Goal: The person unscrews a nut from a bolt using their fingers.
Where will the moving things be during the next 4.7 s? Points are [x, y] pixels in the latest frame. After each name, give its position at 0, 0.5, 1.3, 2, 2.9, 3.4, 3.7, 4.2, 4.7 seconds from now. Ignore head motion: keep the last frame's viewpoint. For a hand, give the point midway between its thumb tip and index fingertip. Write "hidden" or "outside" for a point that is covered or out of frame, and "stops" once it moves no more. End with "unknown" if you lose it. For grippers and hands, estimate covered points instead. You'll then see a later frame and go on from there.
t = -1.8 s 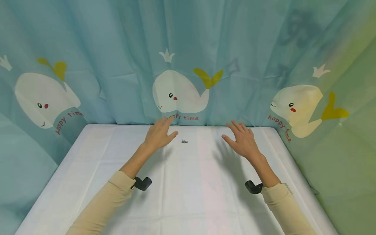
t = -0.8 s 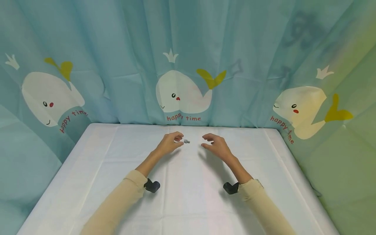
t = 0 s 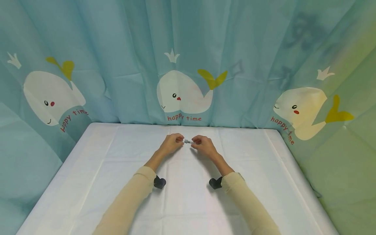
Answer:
small silver bolt: [187, 142] [187, 142] [188, 142] [189, 141] [196, 140] [200, 139] stops
small silver nut: [187, 142] [187, 142] [188, 142] [189, 141] [196, 140] [200, 139] [202, 139] stops
left hand: [184, 141] [185, 141] [186, 142] [187, 141] [194, 141] [198, 140] [201, 140] stops
right hand: [191, 143] [190, 143] [189, 143] [190, 142] [198, 141] [202, 140] stops

